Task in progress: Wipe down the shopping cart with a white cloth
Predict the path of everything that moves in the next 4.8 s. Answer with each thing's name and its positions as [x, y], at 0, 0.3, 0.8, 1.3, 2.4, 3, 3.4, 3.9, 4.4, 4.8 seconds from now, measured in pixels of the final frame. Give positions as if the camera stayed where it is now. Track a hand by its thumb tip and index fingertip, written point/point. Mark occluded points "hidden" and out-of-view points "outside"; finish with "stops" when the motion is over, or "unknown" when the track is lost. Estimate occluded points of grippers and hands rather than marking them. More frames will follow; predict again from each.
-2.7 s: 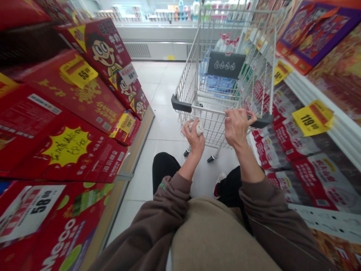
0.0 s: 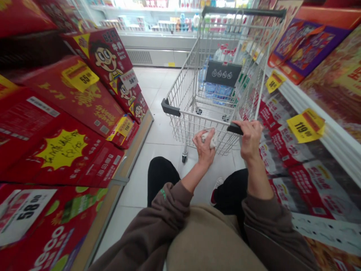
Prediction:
metal wire shopping cart: [217, 89] [218, 89] [220, 90] [221, 89] [216, 90] [215, 90] [213, 91] [211, 87] stops
white cloth: [208, 139] [204, 135] [217, 140] [232, 144] [205, 132] [206, 131] [189, 132] [170, 132] [164, 127] [163, 122]
left hand: [210, 140]/[212, 130] [209, 137]/[207, 127] [218, 143]/[222, 133] [234, 149]/[244, 144] [210, 138]/[213, 129] [206, 135]/[211, 126] [193, 135]/[197, 125] [170, 134]/[167, 127] [166, 129]/[165, 122] [167, 124]/[170, 121]
right hand: [248, 136]/[231, 124] [246, 137]/[230, 124] [250, 135]/[229, 122] [259, 131]/[228, 124] [252, 133]/[226, 124] [249, 131]/[226, 123] [222, 130]/[221, 122] [195, 128]/[202, 116] [196, 130]/[204, 118] [199, 130]/[206, 118]

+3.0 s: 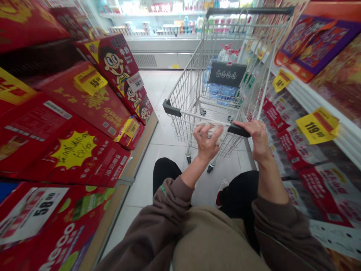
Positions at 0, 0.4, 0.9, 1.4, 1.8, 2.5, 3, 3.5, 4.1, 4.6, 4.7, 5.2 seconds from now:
white cloth: [211, 131] [193, 132] [174, 133] [168, 128] [168, 122] [175, 136] [178, 134] [178, 137] [183, 134] [187, 143] [189, 140] [195, 140]
left hand: [211, 135]/[216, 126] [197, 135]/[201, 125] [175, 134]/[172, 127] [170, 130]/[169, 123] [171, 125]/[174, 122] [178, 136]/[175, 128] [180, 139]/[179, 131] [180, 140]/[182, 129] [185, 142]/[187, 131] [191, 146]/[193, 136] [191, 145]/[193, 134] [197, 146]/[200, 135]
right hand: [256, 132]/[232, 123] [227, 131]/[226, 122] [199, 128]/[206, 116] [201, 130]/[209, 118] [203, 130]/[211, 118] [205, 131]/[213, 120] [205, 131]/[213, 120] stops

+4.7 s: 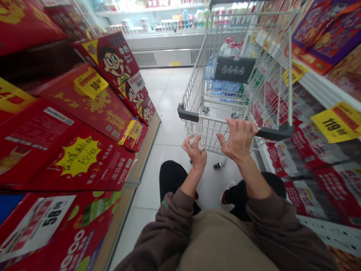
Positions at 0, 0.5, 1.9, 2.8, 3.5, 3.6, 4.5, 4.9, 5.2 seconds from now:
metal wire shopping cart: [234, 87] [235, 88] [234, 88] [237, 88] [234, 88] [234, 88] [240, 91] stops
white cloth: [197, 142] [203, 142] [215, 152] [230, 153] [236, 152] [234, 153] [251, 155] [255, 152] [248, 144]
left hand: [199, 147]/[201, 136] [205, 148]/[209, 137] [217, 157]/[221, 146] [231, 156]/[237, 146] [236, 159]/[244, 146] [235, 160]/[243, 147] [265, 162]/[268, 159] [268, 168]/[268, 166] [255, 153]/[261, 150]
right hand: [218, 134]/[226, 121] [219, 134]/[226, 120] [249, 138]/[229, 120] [255, 139]/[228, 129] [265, 143]/[234, 132] [288, 145]/[255, 128] [289, 138]/[262, 129] [289, 139]/[261, 129] [286, 138]/[262, 129]

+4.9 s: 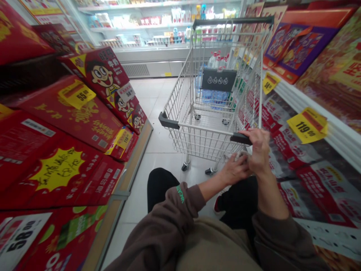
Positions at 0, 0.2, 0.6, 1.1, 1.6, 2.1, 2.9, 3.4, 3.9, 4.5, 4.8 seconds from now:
white cloth: [239, 156] [230, 149] [188, 144] [167, 138] [170, 149] [177, 149] [172, 141] [173, 144] [171, 142] [175, 146] [179, 148]
left hand: [251, 171]/[252, 169] [237, 157]/[241, 154] [190, 148]/[193, 142] [171, 138]/[167, 135] [172, 146]/[169, 145] [179, 147]/[176, 145] [176, 142]/[168, 138] [176, 143]/[172, 139] [172, 141]/[172, 137] [174, 143]/[174, 139] [181, 148]/[182, 143]
right hand: [259, 142]/[238, 134] [257, 142]/[239, 134] [253, 142]/[235, 133] [248, 143]/[232, 133] [252, 140]/[241, 135] [212, 136]/[217, 131] [217, 135]/[222, 133] [198, 135]/[203, 122] [186, 134]/[191, 122] [187, 135]/[192, 123] [189, 135]/[193, 124]

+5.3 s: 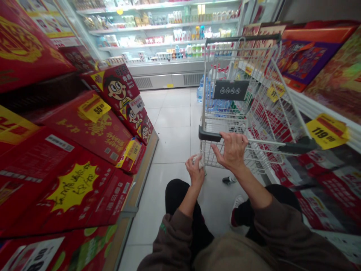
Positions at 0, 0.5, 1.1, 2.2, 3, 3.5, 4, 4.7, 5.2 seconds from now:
metal wire shopping cart: [240, 108] [242, 108] [246, 107] [252, 107] [253, 108] [253, 107] [255, 107] stops
white cloth: [198, 161] [202, 160] [210, 166] [209, 165] [215, 156] [219, 154] [224, 156] [225, 162] [234, 156]
left hand: [199, 162]/[200, 154] [204, 162]/[204, 154] [211, 168]/[211, 162] [213, 165]/[207, 158] [217, 158]/[215, 150] [219, 156]/[219, 149] [223, 158]/[225, 152] [222, 167]/[228, 158] [232, 158]/[235, 152]
right hand: [216, 145]/[220, 134] [217, 146]/[222, 135] [219, 146]/[225, 136] [225, 147]/[227, 136] [238, 149]/[236, 136] [243, 147]/[244, 137] [245, 147]/[244, 137] [258, 148]/[252, 136] [269, 149]/[264, 139]

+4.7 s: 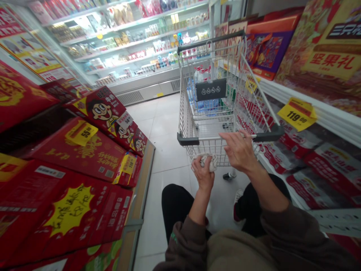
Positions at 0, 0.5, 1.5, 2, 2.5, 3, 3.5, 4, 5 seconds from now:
white cloth: [208, 162] [212, 155] [215, 158] [219, 162] [222, 161] [228, 157] [236, 158] [236, 158] [238, 167]
left hand: [207, 167]/[210, 157] [211, 158]/[212, 151] [215, 160]/[217, 152] [219, 165]/[224, 156] [223, 165]/[228, 156] [228, 160]/[236, 155] [236, 160]/[245, 156] [236, 164]/[243, 155] [241, 171]/[248, 167]
right hand: [226, 145]/[222, 134] [237, 144]/[233, 136] [243, 144]/[242, 133] [243, 145]/[239, 133] [246, 146]/[238, 132] [253, 145]/[244, 133] [257, 144]/[242, 135] [255, 145]/[239, 135] [256, 146]/[239, 135]

